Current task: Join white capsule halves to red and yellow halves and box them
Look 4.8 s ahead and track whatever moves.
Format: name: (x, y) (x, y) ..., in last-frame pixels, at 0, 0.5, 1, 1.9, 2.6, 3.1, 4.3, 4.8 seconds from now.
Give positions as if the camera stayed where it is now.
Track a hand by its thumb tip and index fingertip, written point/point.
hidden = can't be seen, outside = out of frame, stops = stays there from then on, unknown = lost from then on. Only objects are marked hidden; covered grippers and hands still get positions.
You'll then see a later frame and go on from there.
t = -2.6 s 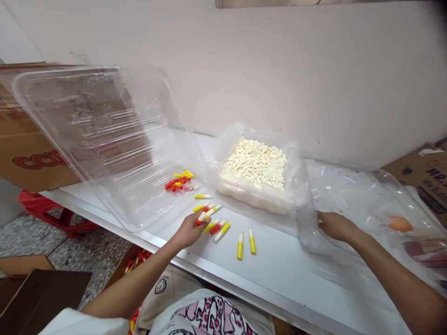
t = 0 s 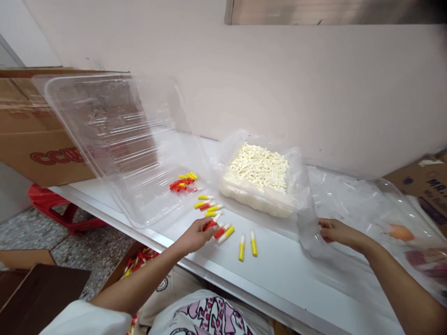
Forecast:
red capsule with white tip: (211, 222) (229, 225) (230, 230) (212, 219) stops
clear plastic cap: hidden (255, 217) (236, 228) hidden hidden hidden hidden hidden
yellow capsule half: hidden hidden hidden hidden hidden (187, 171) (218, 210) (218, 208)
white capsule half: hidden hidden hidden hidden (266, 180) (252, 184) (226, 209) (227, 204)
left hand: (222, 226)/(214, 233) (236, 230)/(228, 239) (227, 233)/(221, 236) (193, 177)/(196, 175) (184, 181)/(188, 177) (193, 171)/(194, 174) (222, 213)/(222, 221) (220, 208)/(219, 213)
right hand: (321, 224)/(321, 226) (267, 217)/(262, 216) (238, 225)/(247, 240) (265, 188)/(261, 187) (265, 181)/(265, 184) (247, 184)/(250, 188) (231, 207)/(229, 210) (232, 209)/(226, 205)

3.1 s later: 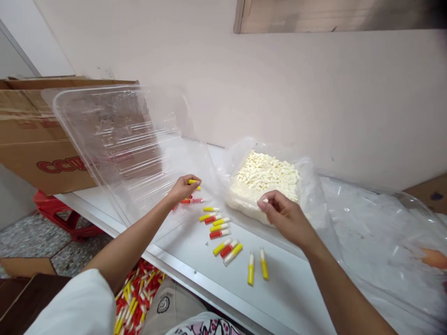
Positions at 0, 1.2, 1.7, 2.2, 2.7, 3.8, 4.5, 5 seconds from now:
yellow capsule half: (193, 181) (227, 231) (227, 226) (202, 184) (198, 185) (216, 233) hidden hidden
white capsule half: (265, 202) (237, 231) (237, 224) (206, 182) (202, 183) (218, 223) hidden hidden
yellow capsule half: hidden hidden hidden hidden hidden (235, 234) (206, 196) (189, 192)
white capsule half: hidden hidden hidden hidden hidden (242, 231) (214, 192) (193, 190)
left hand: (200, 182)/(200, 184) (232, 236)/(232, 243) (229, 227)/(227, 232) (204, 186)/(201, 188) (197, 189)/(198, 184) (238, 237)/(236, 248) (208, 200)/(208, 196) (192, 199)/(187, 195)
right hand: (260, 202)/(262, 205) (243, 230)/(240, 232) (243, 231)/(236, 225) (278, 190)/(276, 191) (260, 188)/(260, 191) (247, 232)/(248, 240) (262, 198)/(259, 194) (267, 187)/(263, 185)

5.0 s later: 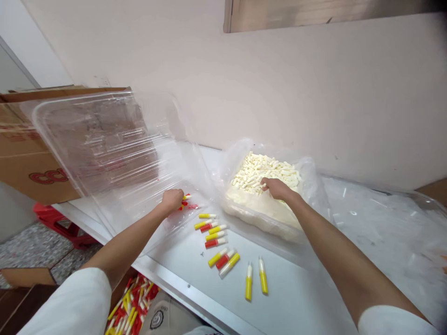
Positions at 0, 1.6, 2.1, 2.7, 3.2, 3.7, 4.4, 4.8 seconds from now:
yellow capsule half: hidden (211, 253) (203, 267) (197, 262) (198, 268) (204, 269) (194, 236) (189, 234)
white capsule half: hidden (212, 241) (204, 255) (199, 249) (200, 253) (202, 258) (189, 231) (188, 224)
yellow capsule half: (184, 198) (218, 250) (210, 261) (205, 255) (206, 262) (211, 262) hidden hidden
white capsule half: (189, 196) (220, 237) (214, 250) (207, 241) (207, 246) (210, 250) hidden hidden
yellow capsule with white tip: hidden (240, 239) (232, 255) (227, 250) (234, 262) (239, 263) (217, 258) (206, 256)
clear plastic cap: hidden hidden hidden (300, 236) (251, 274) (246, 275) hidden hidden
left hand: (188, 206)/(182, 202) (229, 253)/(232, 250) (222, 267)/(224, 266) (218, 261)/(212, 272) (221, 269)/(210, 282) (224, 260)/(228, 259) (204, 226)/(209, 232) (199, 229)/(196, 229)
right hand: (265, 191)/(261, 189) (307, 227)/(303, 227) (343, 249)/(342, 250) (309, 248)/(307, 238) (254, 283)/(247, 272) (239, 280)/(245, 287) (328, 235)/(328, 235) (349, 270)/(342, 266)

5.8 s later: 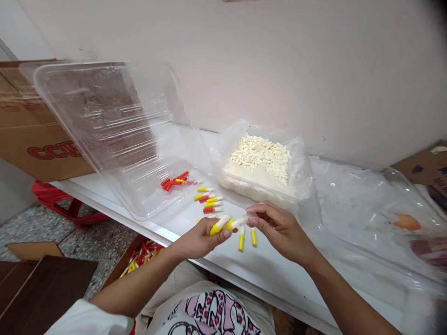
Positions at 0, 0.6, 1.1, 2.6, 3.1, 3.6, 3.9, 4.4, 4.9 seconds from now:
yellow capsule half: (215, 229) (219, 247) (218, 240) (215, 221) (211, 210) (215, 219) (227, 234) (214, 221) (219, 224)
white capsule half: (223, 221) (229, 253) (227, 240) (223, 220) (214, 202) (221, 213) (235, 231) (215, 211) (218, 213)
yellow capsule half: (230, 226) (229, 235) (228, 234) (219, 215) (224, 214) (225, 217) (236, 226) (232, 225) (225, 241)
white capsule half: (240, 221) (237, 234) (238, 233) (228, 214) (231, 208) (234, 215) (246, 227) (241, 230) (232, 236)
clear plastic cap: (247, 218) (240, 234) (241, 234) hidden hidden hidden hidden hidden hidden
clear plastic cap: hidden hidden hidden hidden hidden hidden (250, 227) (246, 231) (240, 234)
left hand: (233, 232)/(232, 240) (226, 240)/(226, 238) (223, 243)/(225, 247) (219, 220)/(222, 218) (224, 213)/(229, 222) (229, 219)/(222, 227) (235, 233)/(235, 236) (234, 218)/(231, 243) (237, 216)/(242, 233)
right hand: (251, 219)/(245, 216) (237, 221)/(245, 243) (241, 239)/(240, 240) (331, 205)/(333, 207) (330, 212)/(335, 221) (326, 201)/(325, 205) (259, 218)/(262, 236) (252, 237)/(245, 232) (248, 241)/(241, 236)

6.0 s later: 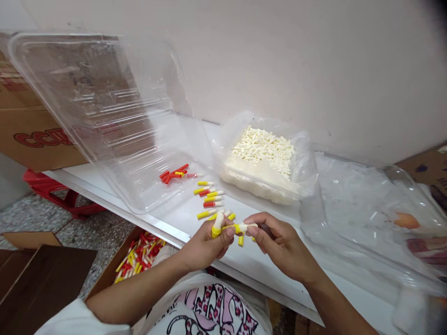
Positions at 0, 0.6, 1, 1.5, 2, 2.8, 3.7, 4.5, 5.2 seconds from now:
yellow capsule half: (216, 231) (215, 226) (217, 230) (222, 250) (224, 241) (227, 226) (231, 230) hidden hidden
white capsule half: (219, 220) (218, 217) (219, 219) (230, 260) (233, 245) (238, 221) (244, 230) hidden hidden
yellow capsule half: (235, 229) (232, 220) (235, 226) (233, 235) hidden hidden hidden hidden hidden
white capsule half: (242, 228) (240, 217) (244, 222) (240, 235) hidden hidden hidden hidden hidden
clear plastic cap: (249, 228) (262, 209) (249, 220) (244, 236) hidden hidden hidden hidden hidden
clear plastic cap: hidden hidden hidden hidden (342, 224) (257, 219) (248, 229) hidden hidden
left hand: (238, 229)/(236, 237) (234, 221)/(229, 230) (238, 224)/(237, 233) (233, 243)/(229, 241) (216, 210)/(219, 200) (233, 230)/(227, 238) (235, 234)/(228, 243) (220, 215)/(222, 210) (224, 219)/(227, 215)
right hand: (250, 228)/(244, 227) (263, 208)/(254, 200) (255, 217)/(243, 206) (242, 225)/(251, 250) (339, 221)/(340, 221) (270, 222)/(265, 215) (253, 236)/(245, 229) (249, 201)/(253, 207) (232, 210)/(243, 222)

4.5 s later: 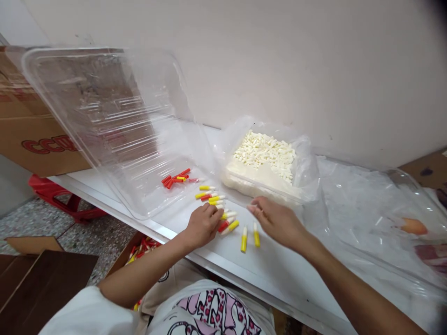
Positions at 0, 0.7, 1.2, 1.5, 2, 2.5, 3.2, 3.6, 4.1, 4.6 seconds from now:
red capsule half: hidden hidden hidden hidden (200, 181) (221, 207) (222, 213) (221, 204) (187, 171) (186, 180)
white capsule half: hidden hidden hidden hidden (276, 163) (232, 205) (233, 209) (228, 203) (191, 170) (193, 178)
left hand: (222, 221)/(224, 216) (225, 225)/(229, 221) (186, 179)/(186, 177) (179, 184)/(184, 181) (203, 182)/(202, 187) (229, 209)/(227, 215) (229, 217)/(224, 225) (221, 206)/(223, 208) (189, 174)/(188, 173) (197, 181)/(198, 184)
right hand: (251, 207)/(255, 213) (234, 216)/(245, 228) (275, 174)/(275, 173) unknown

